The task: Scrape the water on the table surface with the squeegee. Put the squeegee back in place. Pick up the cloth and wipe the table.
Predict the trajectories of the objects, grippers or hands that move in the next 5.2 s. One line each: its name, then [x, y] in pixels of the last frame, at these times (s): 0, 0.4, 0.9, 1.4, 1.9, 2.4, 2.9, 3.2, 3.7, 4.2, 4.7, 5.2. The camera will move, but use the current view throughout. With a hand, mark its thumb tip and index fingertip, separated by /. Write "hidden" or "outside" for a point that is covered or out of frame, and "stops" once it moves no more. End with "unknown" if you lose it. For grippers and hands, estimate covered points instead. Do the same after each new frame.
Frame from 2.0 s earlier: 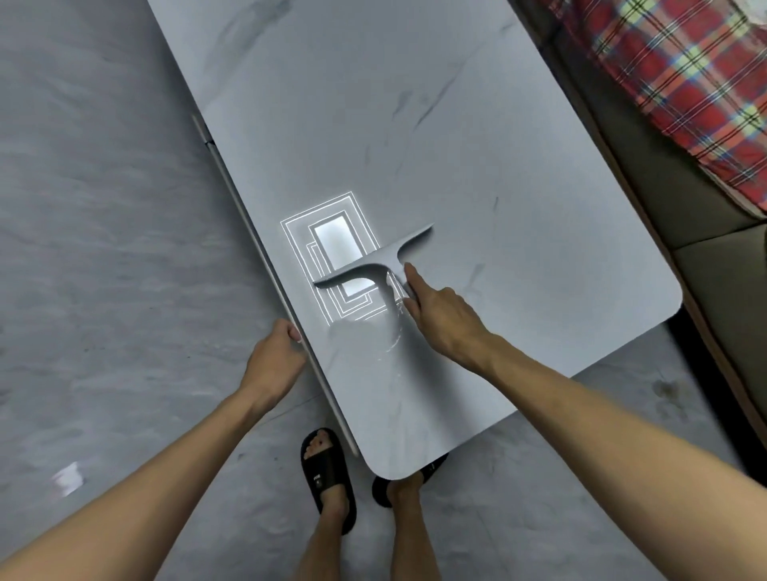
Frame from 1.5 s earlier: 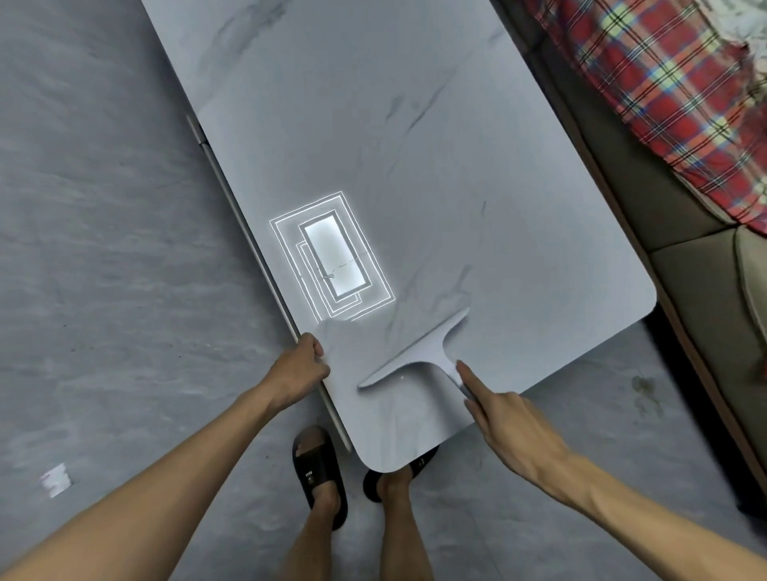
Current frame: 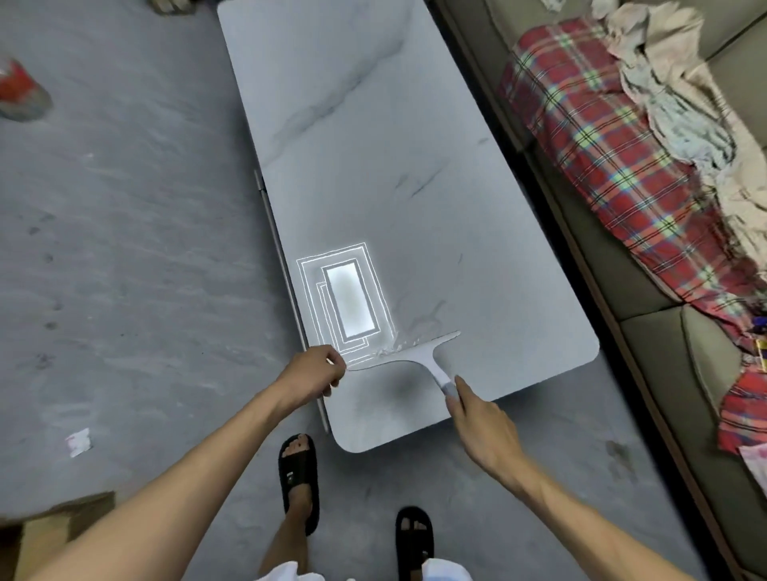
white squeegee with gray handle: [422, 356] [395, 463] outside hidden outside outside outside outside outside outside outside hidden
left hand: [338, 370]/[342, 372] [348, 531]/[354, 542] outside unknown
right hand: [450, 388]/[444, 387] [417, 514]/[415, 564] outside unknown

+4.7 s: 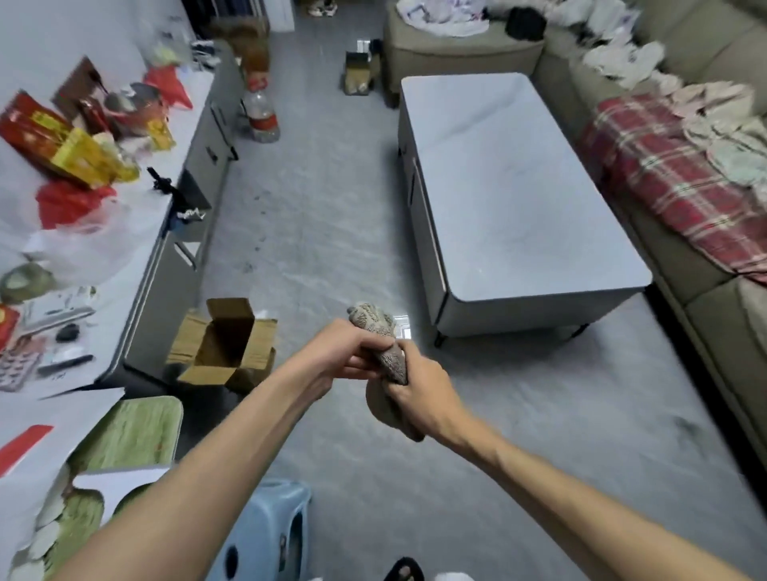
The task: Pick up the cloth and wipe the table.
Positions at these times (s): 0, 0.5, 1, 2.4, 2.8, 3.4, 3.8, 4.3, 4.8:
gray-brown cloth: [386, 369] [556, 273] [567, 249] [494, 236] [476, 258] [564, 256] [567, 266] [484, 284] [593, 261]
left hand: [397, 342]/[395, 342] [548, 223]/[544, 235] [521, 212]/[522, 214] [444, 239]/[445, 243] [452, 241]/[448, 248] [476, 252]/[458, 255] [459, 246]/[451, 251] [468, 256]/[458, 257] [513, 266]/[515, 261]
right hand: [392, 376]/[388, 348] [565, 266]/[567, 263] [579, 231]/[577, 240] [473, 244]/[476, 232] [470, 274]/[460, 266] [549, 267]/[549, 261] [537, 260]/[551, 259] [480, 301]/[469, 286] [585, 268]/[584, 261]

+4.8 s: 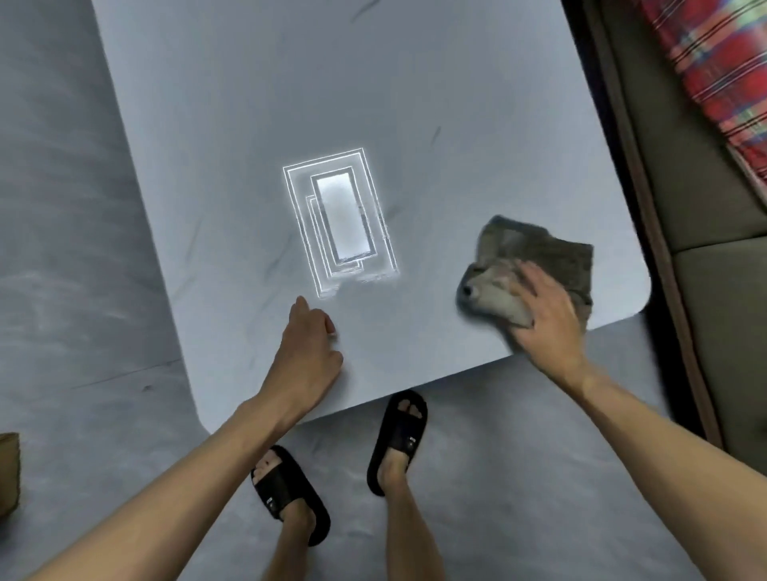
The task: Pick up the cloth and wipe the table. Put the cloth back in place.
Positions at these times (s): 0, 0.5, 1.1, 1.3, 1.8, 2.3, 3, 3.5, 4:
gray-brown cloth: [527, 276] [474, 269] [477, 206] [291, 266] [440, 284] [110, 496] outside hidden outside
left hand: [331, 347]/[334, 332] [387, 292]/[364, 284] [272, 303]/[272, 297] [221, 329]/[206, 322] [200, 387]/[191, 369] [33, 500]/[63, 501] unknown
right hand: [506, 301]/[508, 275] [437, 313]/[433, 272] [427, 208]/[453, 181] [274, 324]/[252, 280] [404, 322]/[412, 282] [106, 506]/[89, 460] outside unknown

